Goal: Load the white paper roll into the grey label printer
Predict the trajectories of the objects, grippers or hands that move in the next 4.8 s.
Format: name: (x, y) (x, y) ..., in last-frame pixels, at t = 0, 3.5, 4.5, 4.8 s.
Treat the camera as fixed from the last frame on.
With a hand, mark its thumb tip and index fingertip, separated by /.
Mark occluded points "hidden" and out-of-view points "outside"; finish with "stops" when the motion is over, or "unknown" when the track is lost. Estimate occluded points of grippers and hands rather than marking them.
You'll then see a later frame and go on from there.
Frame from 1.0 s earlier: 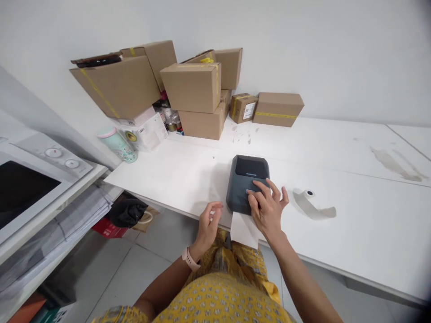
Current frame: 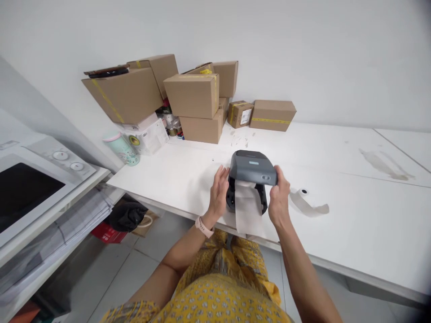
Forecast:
grey label printer: (251, 178) (247, 172) (247, 172) (247, 169)
small white paper roll: (303, 194) (265, 181) (249, 188) (243, 186)
left hand: (226, 182)/(224, 167) (234, 183)/(235, 180) stops
right hand: (273, 187)/(275, 167) (270, 189)/(261, 176) (239, 184)/(237, 182) (242, 197)/(237, 191)

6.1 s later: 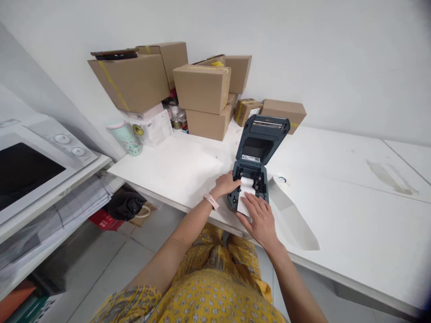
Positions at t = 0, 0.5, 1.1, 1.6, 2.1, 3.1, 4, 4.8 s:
grey label printer: (253, 167) (252, 167) (252, 167) (251, 169) (252, 179) (252, 183) stops
small white paper roll: (247, 183) (247, 183) (247, 184) (252, 196) (252, 196) (252, 196) (258, 214) (258, 202)
left hand: (239, 181)/(235, 177) (239, 181)/(235, 177) (245, 195)/(232, 177) (246, 209)/(231, 184) unknown
right hand: (239, 212)/(241, 199) (239, 213)/(242, 199) (243, 222)/(242, 209) (290, 117)/(286, 114) (275, 180)/(271, 166) (260, 217)/(258, 198) (261, 218)/(262, 200) (257, 201)/(252, 192)

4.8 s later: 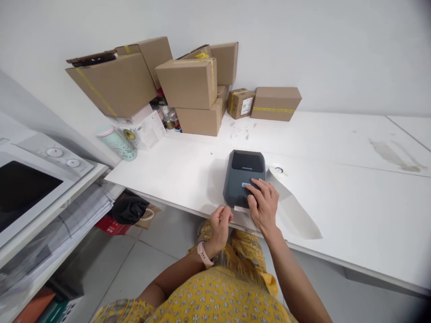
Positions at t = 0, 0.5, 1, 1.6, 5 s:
grey label printer: (245, 179) (245, 177) (248, 175) (246, 164) (247, 161)
right hand: (251, 196)/(246, 187) (252, 193)/(245, 186) (267, 203)/(280, 183) (265, 134)/(279, 112) (304, 184)/(306, 170)

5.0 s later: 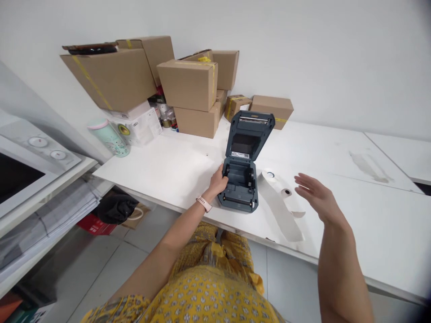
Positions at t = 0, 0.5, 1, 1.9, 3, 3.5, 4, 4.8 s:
large white paper roll: (269, 177) (269, 174) (240, 171) (237, 177) (237, 176) (237, 176) (237, 176) (235, 219)
right hand: (293, 189)/(295, 176) (271, 182)/(269, 168) (242, 181)/(236, 165) (234, 184)/(226, 159) (230, 203)/(226, 189) (226, 205)/(225, 190) (227, 206)/(225, 189) (270, 167)/(271, 152)

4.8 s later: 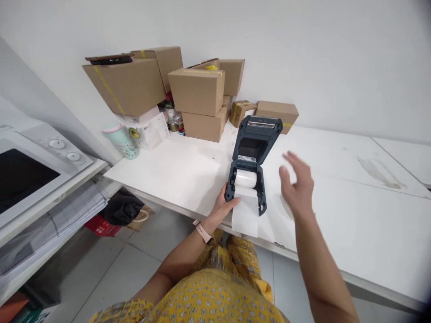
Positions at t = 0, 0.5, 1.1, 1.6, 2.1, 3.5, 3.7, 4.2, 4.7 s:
grey label printer: (249, 166) (249, 170) (249, 182) (250, 182) (250, 180) (246, 181) (247, 183) stops
left hand: (241, 198)/(231, 181) (241, 206)/(230, 183) (237, 206)/(226, 183) (271, 176)/(269, 158) (269, 177)/(268, 160) (228, 211)/(229, 213) (226, 204)/(225, 192) (231, 200)/(227, 187) (232, 195)/(228, 181)
right hand: (280, 170)/(281, 155) (278, 135)/(269, 131) (256, 206)/(255, 191) (259, 210)/(255, 195) (261, 210)/(255, 196) (253, 194)/(247, 192) (258, 200)/(253, 191) (269, 208)/(272, 193) (272, 205)/(275, 189)

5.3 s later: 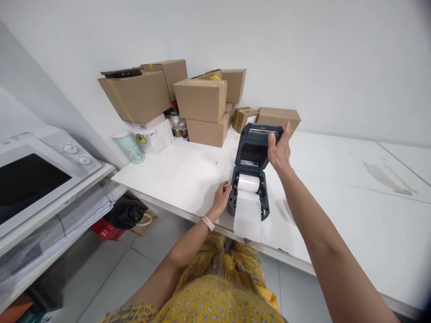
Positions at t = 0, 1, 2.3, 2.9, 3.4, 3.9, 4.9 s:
large white paper roll: (249, 184) (246, 182) (278, 178) stops
small white paper roll: (286, 209) (286, 209) (286, 209) (288, 199) (306, 196) (269, 209) (248, 187)
left hand: (230, 185)/(228, 182) (235, 187)/(234, 186) (235, 186)/(234, 185) (234, 186)/(233, 186) (234, 185)/(233, 186) (234, 185)/(234, 185) (235, 184)/(242, 173)
right hand: (272, 134)/(286, 124) (242, 191)/(239, 173) (294, 179)/(293, 174) (289, 205)/(286, 201) (299, 197)/(312, 204) (277, 216)/(266, 203) (247, 189)/(241, 185)

